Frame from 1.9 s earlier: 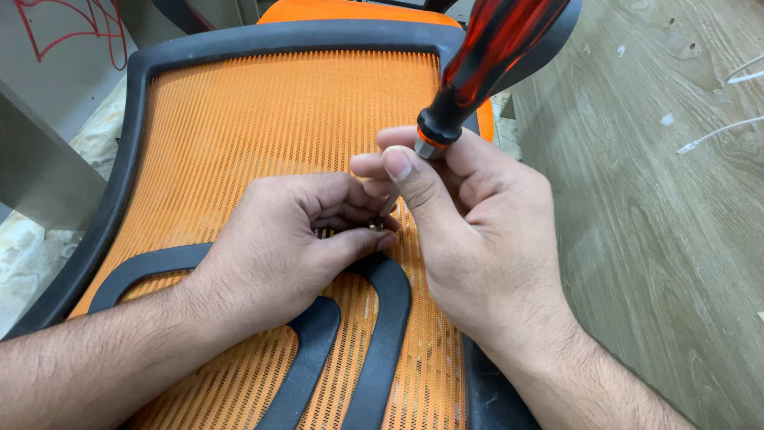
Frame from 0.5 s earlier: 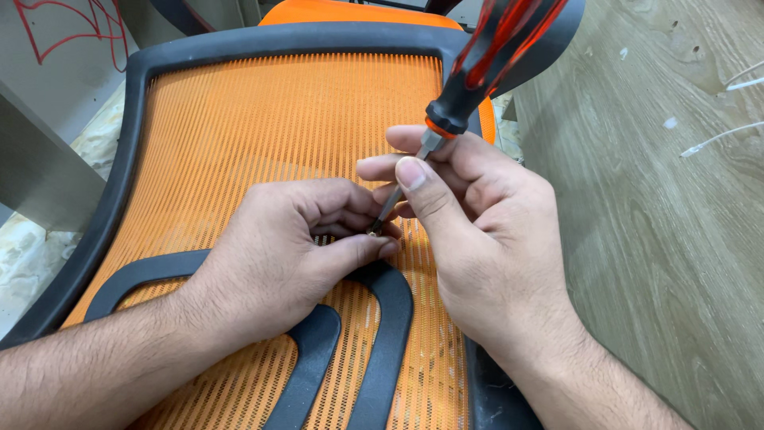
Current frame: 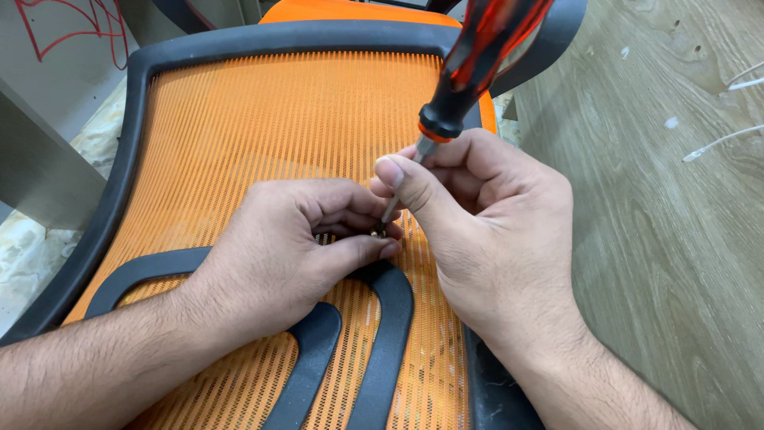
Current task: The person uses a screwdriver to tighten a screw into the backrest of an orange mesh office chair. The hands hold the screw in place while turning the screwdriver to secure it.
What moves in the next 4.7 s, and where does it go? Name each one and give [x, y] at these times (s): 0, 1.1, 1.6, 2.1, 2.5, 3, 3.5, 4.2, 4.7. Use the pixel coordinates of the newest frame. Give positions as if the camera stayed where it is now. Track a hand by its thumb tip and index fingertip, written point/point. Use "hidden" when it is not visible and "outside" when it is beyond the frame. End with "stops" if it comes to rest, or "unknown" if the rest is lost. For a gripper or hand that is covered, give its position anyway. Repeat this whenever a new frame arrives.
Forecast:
right hand: [400, 165]/[403, 165] [391, 173]/[398, 177] [398, 171]/[399, 171] [409, 170]/[403, 162] [405, 181]/[400, 158] [404, 160]/[394, 162] [393, 172]/[412, 177] [402, 165]/[408, 172] [398, 168]/[396, 160]

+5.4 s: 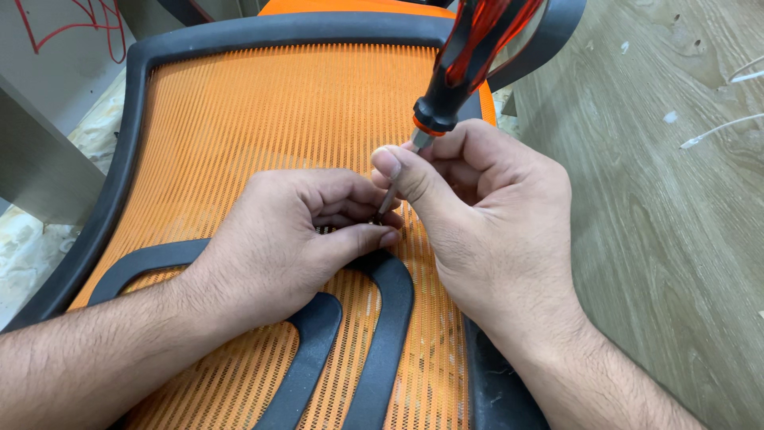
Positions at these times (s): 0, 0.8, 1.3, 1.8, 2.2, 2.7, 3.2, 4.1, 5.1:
red and black screwdriver: [444, 98] [451, 98] [447, 97] [437, 94] [432, 99] [464, 106] [470, 100] [458, 113] [571, 118]
left hand: [383, 231]/[394, 214] [378, 231]/[390, 212] [378, 232]/[390, 213] [384, 231]/[393, 214] [380, 234]/[389, 221] [390, 225]/[401, 200] [381, 227]/[392, 207] [370, 231]/[388, 205] [358, 209]/[371, 191]
right hand: [396, 161]/[401, 163] [400, 157]/[397, 157] [403, 162]/[398, 148] [401, 157]/[401, 153] [395, 159]/[401, 167] [399, 156]/[399, 154] [409, 165]/[409, 128] [403, 167]/[410, 165] [504, 142]/[508, 135]

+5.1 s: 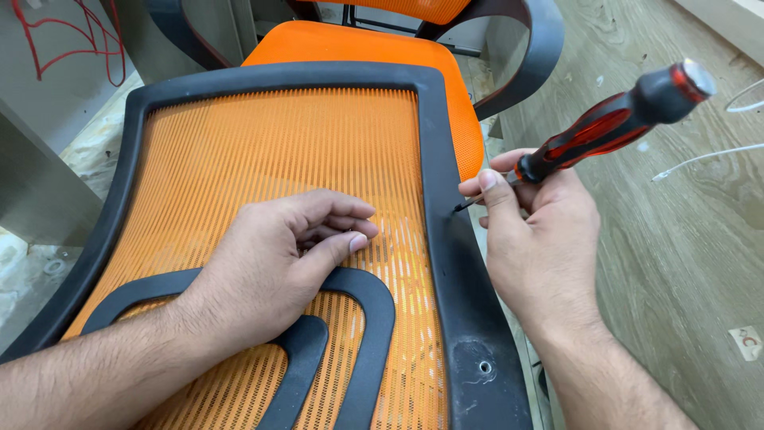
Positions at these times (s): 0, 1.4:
red and black screwdriver: [549, 158] [599, 90]
left hand: [356, 238]/[368, 220] [364, 245]/[372, 238]
right hand: [490, 177]/[494, 170] [567, 150]/[548, 178]

